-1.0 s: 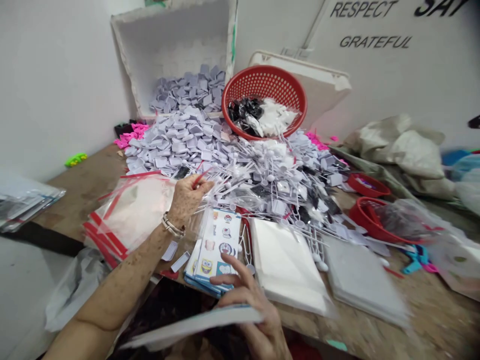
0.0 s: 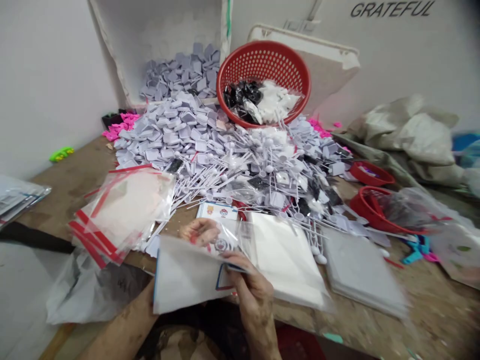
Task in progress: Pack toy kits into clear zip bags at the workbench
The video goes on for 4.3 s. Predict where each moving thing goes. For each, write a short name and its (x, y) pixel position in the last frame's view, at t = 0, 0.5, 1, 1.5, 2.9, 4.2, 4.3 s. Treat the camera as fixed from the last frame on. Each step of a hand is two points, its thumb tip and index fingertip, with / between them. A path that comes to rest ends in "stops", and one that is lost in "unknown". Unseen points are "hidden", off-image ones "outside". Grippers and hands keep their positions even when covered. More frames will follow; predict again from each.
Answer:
clear zip bag with pink strip: (221, 232) (221, 244) (216, 226) (225, 234) (223, 230) (225, 237) (224, 236)
white sheets with blue-bordered card: (197, 274) (201, 303) (225, 308) (203, 280) (232, 294) (230, 262) (231, 260)
left hand: (216, 231)/(211, 221) (198, 258)/(203, 230) (200, 228)/(198, 237) (218, 237)/(210, 250) (207, 236)/(212, 239) (227, 256)/(237, 242) (228, 258)/(238, 245)
right hand: (230, 268)/(220, 261) (237, 294)/(214, 289) (249, 294)/(234, 289) (231, 274)/(225, 269) (256, 286)/(249, 280) (240, 286)/(233, 280) (241, 286)/(235, 287)

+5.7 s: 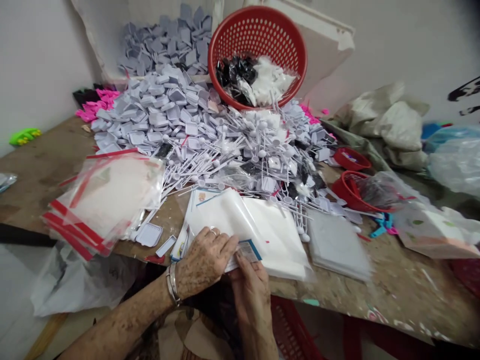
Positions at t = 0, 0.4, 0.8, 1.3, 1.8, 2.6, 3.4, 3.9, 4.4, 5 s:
clear zip bag with pink strip: (223, 220) (209, 215) (214, 216) (215, 216) (203, 220) (209, 216) (206, 218) (208, 216) (206, 221) (210, 221)
white sheets with blue-bordered card: (224, 226) (209, 220) (215, 220) (215, 218) (201, 220) (207, 214) (203, 213) (206, 212) (204, 215) (207, 218)
translucent mesh sheet: hidden hidden hidden hidden hidden hidden (342, 239) (340, 241) (304, 261) (241, 295)
left hand: (231, 254)/(240, 240) (227, 236)/(231, 234) (232, 233)/(233, 235) (222, 249)/(227, 248) (217, 249)/(221, 251) (213, 248)/(220, 245) (215, 240)/(217, 235) (212, 241)/(215, 236) (211, 239)/(216, 235) (205, 243)/(215, 240)

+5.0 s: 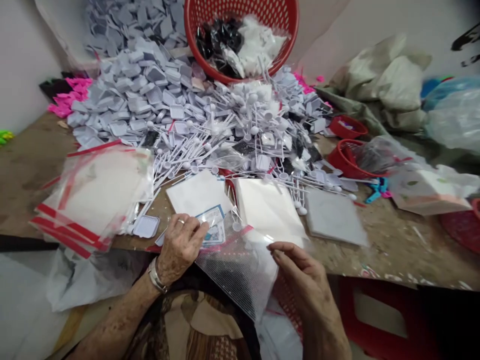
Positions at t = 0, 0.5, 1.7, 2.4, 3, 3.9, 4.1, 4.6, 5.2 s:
clear zip bag with pink strip: (204, 206) (204, 210) (202, 211) (201, 211) (198, 208) (193, 215) (194, 216) (190, 217) (192, 212)
white sheets with blue-bordered card: (201, 204) (201, 206) (199, 208) (197, 208) (194, 206) (188, 211) (190, 214) (187, 214) (187, 210)
translucent mesh sheet: (241, 272) (237, 269) (235, 265) (233, 266) (233, 265) (226, 261) (221, 253) (209, 244) (203, 225)
left hand: (201, 229)/(211, 224) (197, 239)/(199, 229) (190, 243)/(199, 233) (189, 252)/(200, 237) (185, 254)/(197, 237) (200, 223)/(202, 206) (199, 228)/(200, 207) (208, 233)/(203, 203) (212, 246)/(219, 223)
right hand: (274, 253)/(270, 247) (268, 262)/(268, 254) (266, 256)/(266, 249) (262, 257)/(263, 251) (263, 257)/(262, 250) (254, 247)/(253, 243) (249, 242)/(248, 239) (230, 233)/(241, 223) (229, 244)/(227, 243)

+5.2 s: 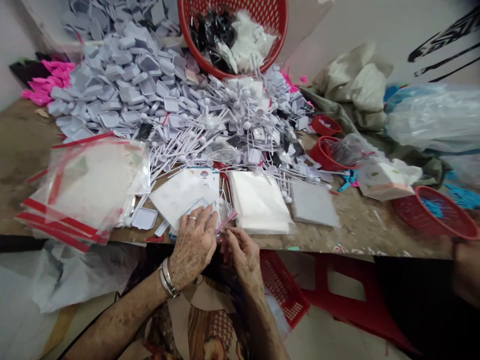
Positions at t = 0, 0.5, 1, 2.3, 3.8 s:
white sheets with blue-bordered card: (187, 201) (187, 203) (195, 204) (200, 200) (195, 197)
translucent mesh sheet: (203, 215) (197, 211) (201, 210) (201, 204) (196, 200)
left hand: (212, 234)/(217, 213) (214, 234)/(217, 216) (212, 231)/(213, 209) (199, 225)/(199, 207) (199, 227)/(200, 215)
right hand: (228, 230)/(225, 231) (224, 229)/(223, 237) (230, 232)/(229, 245) (222, 216)/(216, 205) (210, 172)/(210, 156)

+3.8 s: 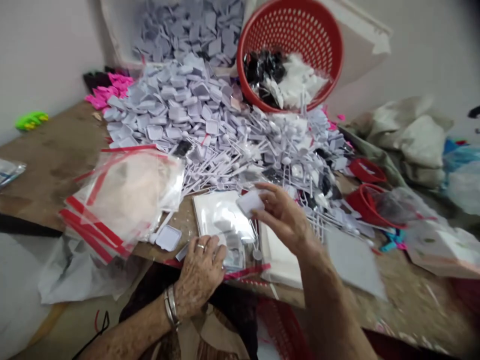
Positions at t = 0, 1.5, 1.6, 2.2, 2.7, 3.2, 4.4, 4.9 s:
clear zip bag with pink strip: (223, 228) (231, 231) (230, 231) (232, 227) (231, 224) (234, 227) (226, 226) (233, 229)
white sheets with blue-bordered card: (223, 226) (231, 232) (230, 232) (232, 227) (231, 226) (235, 229) (227, 227) (235, 230)
small white plastic tray: (250, 203) (244, 244) (244, 242) (238, 220) (233, 211) (233, 209) (218, 212) (225, 210)
larger white plastic tray: hidden hidden hidden hidden hidden hidden (350, 161) (343, 171)
left hand: (223, 263)/(226, 249) (246, 269)/(241, 264) (242, 253)/(236, 238) (231, 227)/(225, 206) (228, 224)/(225, 202) (222, 214)/(232, 201) (210, 218)/(216, 204) unknown
right hand: (252, 211)/(253, 192) (251, 261)/(250, 256) (252, 261)/(247, 254) (232, 253)/(239, 231) (229, 245)/(230, 224) (232, 245)/(231, 223) (344, 159)/(350, 159) unknown

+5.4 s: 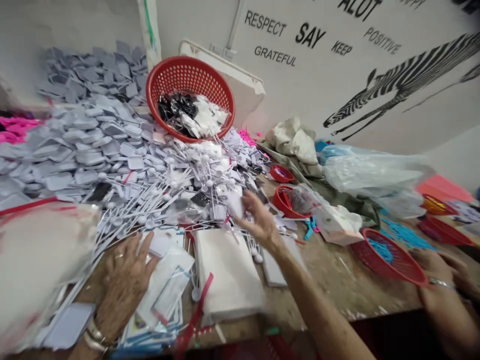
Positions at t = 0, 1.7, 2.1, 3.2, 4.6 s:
clear zip bag with pink strip: (161, 280) (138, 292) stops
white sheets with blue-bordered card: (161, 282) (133, 298) stops
larger white plastic tray: (235, 205) hidden (179, 332) (176, 325) outside
small narrow white plastic piece: hidden hidden hidden (156, 300) outside
left hand: (153, 254)/(152, 234) (130, 187)/(137, 186) (124, 191)/(132, 187) (148, 304)/(165, 282) outside/(169, 336)

